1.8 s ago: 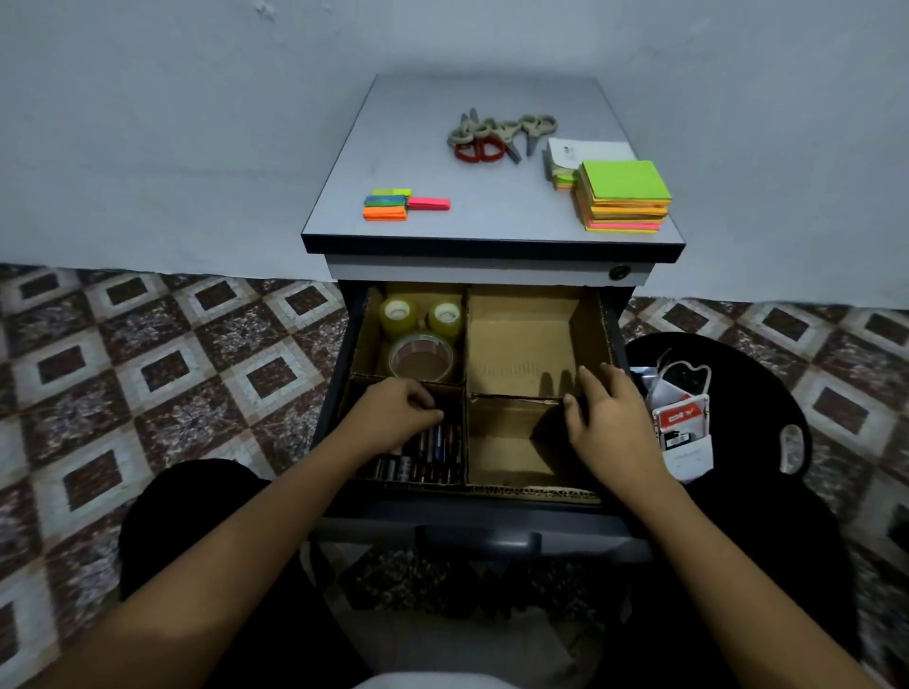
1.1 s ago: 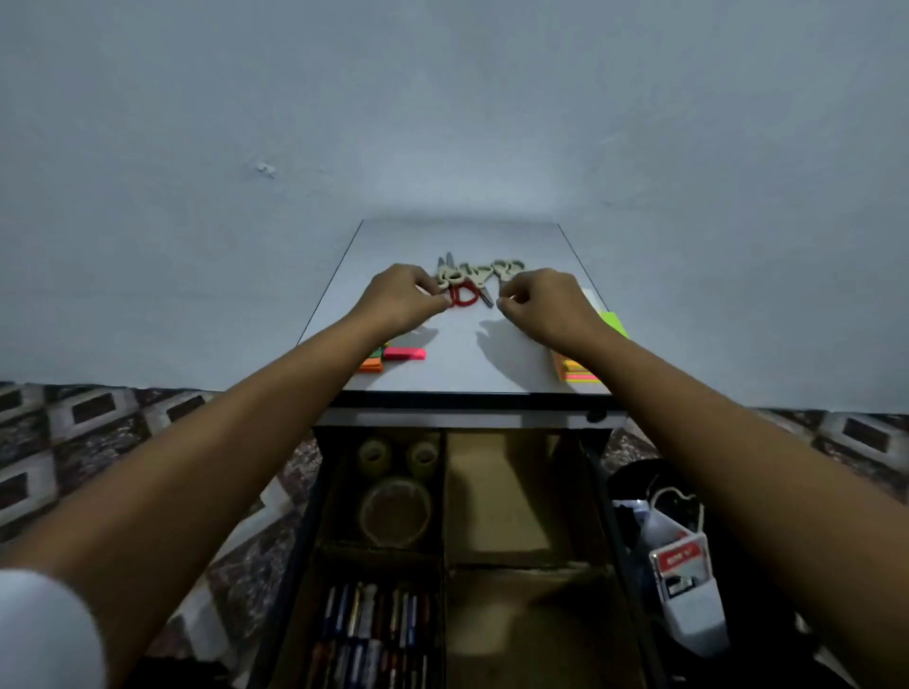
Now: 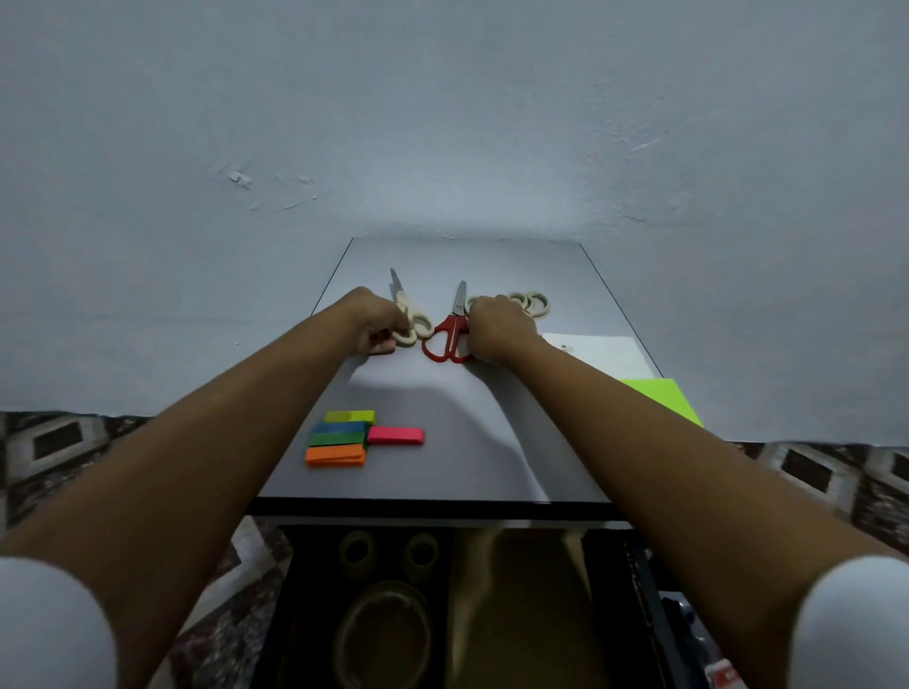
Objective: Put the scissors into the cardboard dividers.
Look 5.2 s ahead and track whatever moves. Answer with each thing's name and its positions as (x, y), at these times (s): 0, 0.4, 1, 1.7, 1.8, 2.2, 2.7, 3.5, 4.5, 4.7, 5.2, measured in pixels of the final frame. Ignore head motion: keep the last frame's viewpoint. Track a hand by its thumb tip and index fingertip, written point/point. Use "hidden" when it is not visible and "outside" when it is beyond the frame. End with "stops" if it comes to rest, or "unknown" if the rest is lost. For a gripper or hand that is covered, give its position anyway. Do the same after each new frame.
red-handled scissors: (454, 325) (446, 301) (534, 508) outside outside (521, 647) (525, 636) (527, 634) (535, 633) (538, 655) (559, 669)
cream-handled scissors: (408, 314) (384, 307) (417, 416) outside (462, 688) (451, 658) (444, 650) (375, 639) (407, 639) (429, 632) (486, 639)
left hand: (406, 331)/(402, 328) (379, 320)/(381, 319) (403, 449)/(406, 435) outside outside outside/(444, 661) outside/(437, 648) outside/(365, 653) outside/(397, 649) (414, 676)/(420, 637) (471, 679)/(476, 626)
right hand: (476, 332)/(479, 310) (472, 299)/(479, 318) (587, 464)/(577, 508) outside/(597, 687) (568, 668)/(576, 652) (533, 650)/(533, 631) (550, 614)/(558, 619) (552, 628)/(535, 606) (526, 634)/(526, 644) (515, 602)/(507, 621) (496, 652)/(491, 649)

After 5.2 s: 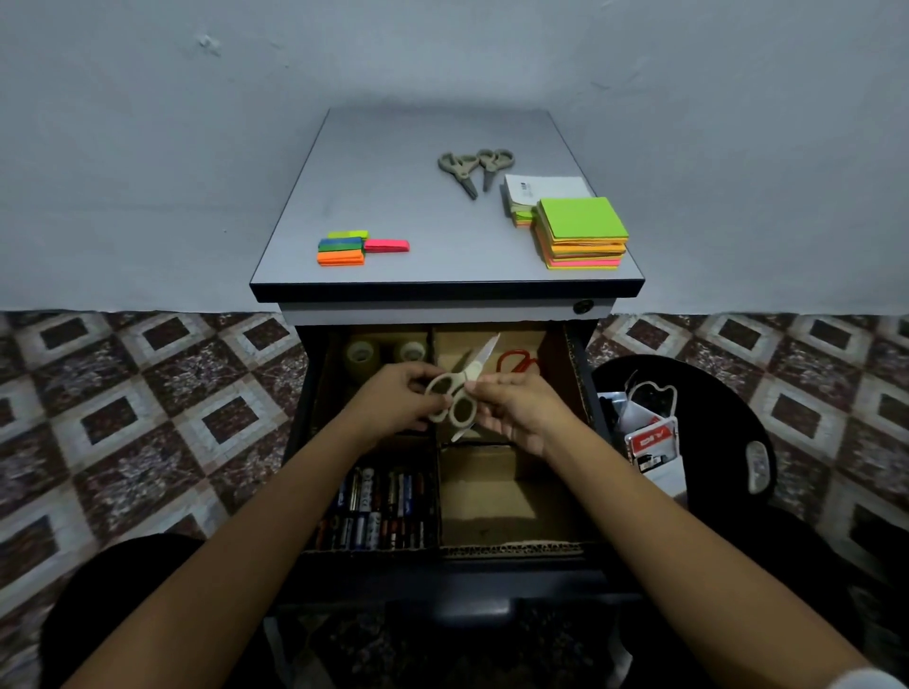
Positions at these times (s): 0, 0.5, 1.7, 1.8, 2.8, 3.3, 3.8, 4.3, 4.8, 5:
red-handled scissors: (513, 371) (513, 371) (513, 371) (513, 371) (513, 371) (495, 391) stops
cream-handled scissors: (462, 386) (468, 390) (467, 387) (466, 386) (467, 368) stops
left hand: (450, 396)/(454, 373) (336, 382)/(312, 354) (328, 388)/(310, 353) (327, 388)/(310, 354) (328, 389)/(310, 355) (326, 388)/(311, 354) (326, 388)/(310, 353) (327, 388)/(311, 353) (358, 348)/(348, 314) (412, 274)/(408, 250)
right hand: (468, 386)/(464, 385) (469, 388)/(470, 387) (459, 406)/(466, 390) (466, 400)/(468, 388) (474, 387)/(475, 384) (499, 392)/(503, 378) (506, 389)/(502, 382) (497, 382)/(504, 377) (494, 340)/(495, 329) (497, 275)/(499, 262)

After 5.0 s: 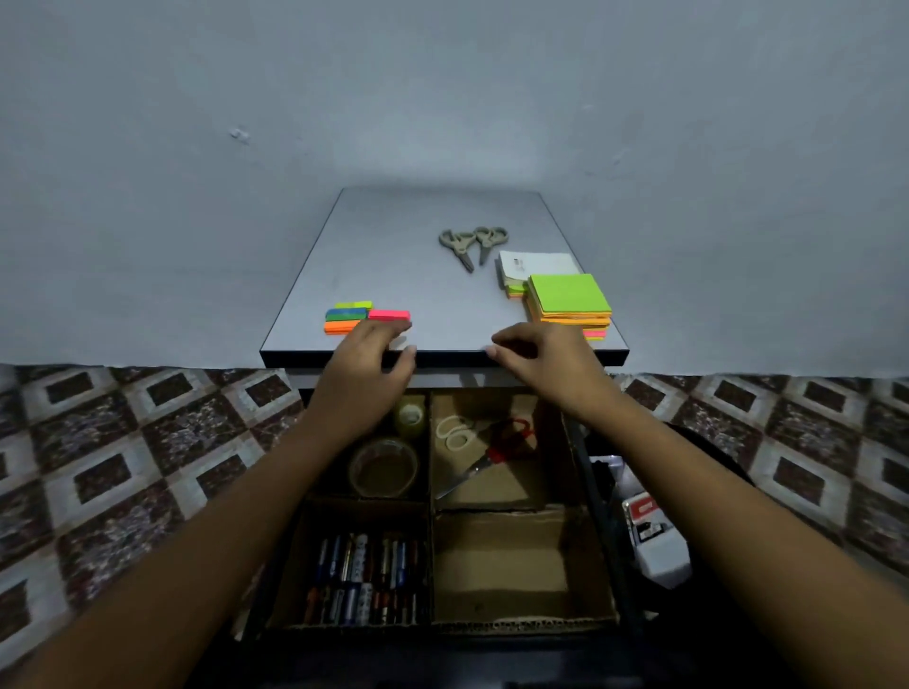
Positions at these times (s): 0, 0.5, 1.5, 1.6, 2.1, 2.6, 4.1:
cream-handled scissors: (459, 246) (464, 243) (452, 230) (450, 221) (436, 278) (412, 411) (515, 467)
cream-handled scissors: (489, 241) (490, 238) (485, 211) (482, 195) (498, 259) (512, 441) (494, 496)
left hand: (411, 345)/(408, 322) (450, 238)/(447, 245) (443, 238)/(444, 243) (445, 227)/(447, 232) (419, 295)/(427, 294) (400, 417)/(408, 404) (507, 477)/(506, 478)
right hand: (489, 347)/(492, 334) (501, 230)/(516, 239) (476, 220)/(491, 219) (476, 212)/(488, 211) (504, 288)/(514, 293) (527, 459)/(528, 452) (562, 475)/(571, 435)

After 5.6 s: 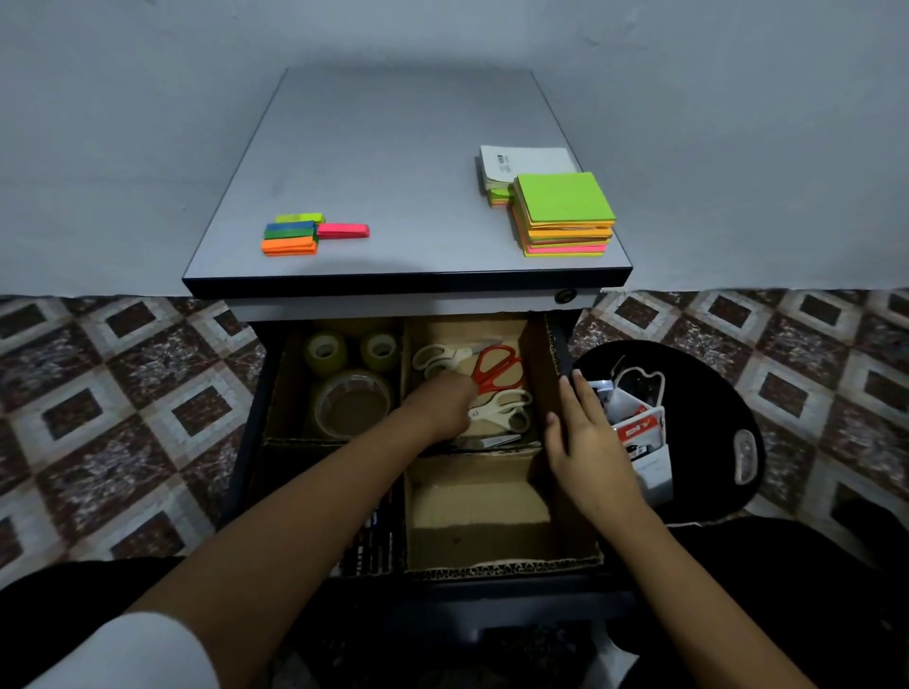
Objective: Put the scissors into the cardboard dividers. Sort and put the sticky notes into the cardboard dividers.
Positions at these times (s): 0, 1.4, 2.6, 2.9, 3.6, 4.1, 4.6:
white note pad: (528, 163) (535, 160) (536, 91) (535, 58) (479, 369) (487, 466) (487, 521)
lime green sticky note pad: (500, 192) (502, 190) (537, 132) (534, 105) (479, 407) (447, 486) (381, 431)
yellow sticky note pad: hidden (507, 186) (542, 131) (541, 101) (458, 446) (425, 539) (353, 494)
left hand: (465, 408)/(469, 403) (482, 168)/(486, 158) (490, 116)/(503, 104) (476, 82)/(493, 82) (415, 378)/(431, 371) (409, 470)/(420, 450) (337, 441)/(342, 425)
right hand: (549, 409)/(562, 366) (582, 153)/(588, 159) (564, 104)/(579, 104) (568, 79)/(579, 78) (525, 354)/(538, 355) (529, 450)/(528, 449) (531, 503)/(525, 494)

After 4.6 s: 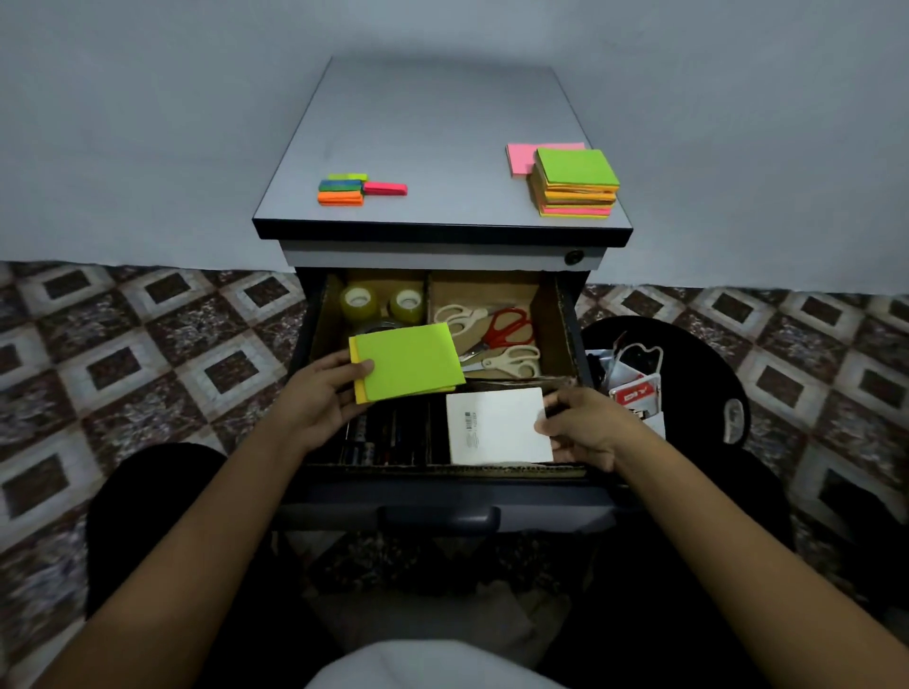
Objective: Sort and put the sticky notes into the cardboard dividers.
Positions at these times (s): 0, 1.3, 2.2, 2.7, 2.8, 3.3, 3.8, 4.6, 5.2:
white note pad: (498, 426) (470, 436) (470, 436) (470, 436) (470, 436) (470, 436) hidden hidden hidden
lime green sticky note pad: (409, 361) (463, 385) (551, 332) (537, 340) (537, 342) (530, 363) (491, 425) (476, 444) (472, 449)
yellow sticky note pad: (393, 384) (440, 405) (526, 429) (516, 444) (517, 444) (531, 446) stops
left hand: (373, 364)/(377, 350) (422, 379)/(429, 363) (495, 424)/(503, 417) (477, 441)/(478, 428) (480, 442)/(483, 428) (456, 393)/(469, 387) (320, 349)/(304, 324) (324, 350)/(296, 324) (327, 339)/(301, 306)
right hand: (536, 429)/(531, 418) (507, 381)/(499, 392) (591, 356)/(592, 343) (577, 359)/(578, 346) (576, 360)/(577, 347) (569, 377)/(564, 364) (528, 425)/(529, 416) (519, 449)/(518, 451) (508, 362)/(504, 366)

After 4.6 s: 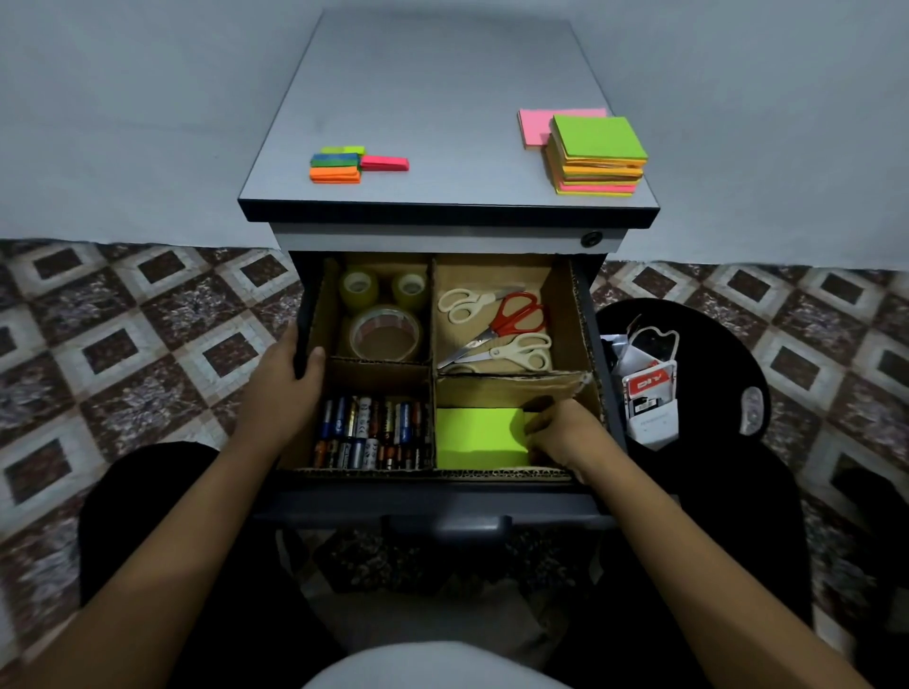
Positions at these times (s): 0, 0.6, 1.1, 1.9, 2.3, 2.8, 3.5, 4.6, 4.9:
pink sticky note pad: (550, 124) (550, 124) (550, 124) (562, 120) (559, 73) (542, 27) (557, 386) (567, 375) (549, 392)
peach sticky note pad: hidden hidden hidden hidden hidden (478, 34) (487, 400) (528, 438) (530, 446)
left hand: (321, 342)/(291, 314) (324, 331)/(296, 295) (465, 91)/(471, 65) (530, 78)/(528, 99) (507, 75)/(521, 60) (475, 14)/(481, 2) (459, 393)/(468, 384) (481, 423)/(490, 422) (423, 355)/(438, 338)
right hand: (528, 442)/(527, 444) (520, 356)/(516, 360) (571, 76)/(564, 90) (604, 114)/(616, 117) (595, 74)/(590, 76) (590, 14)/(588, 12) (597, 371)/(592, 362) (608, 367)/(609, 358) (589, 384)/(588, 375)

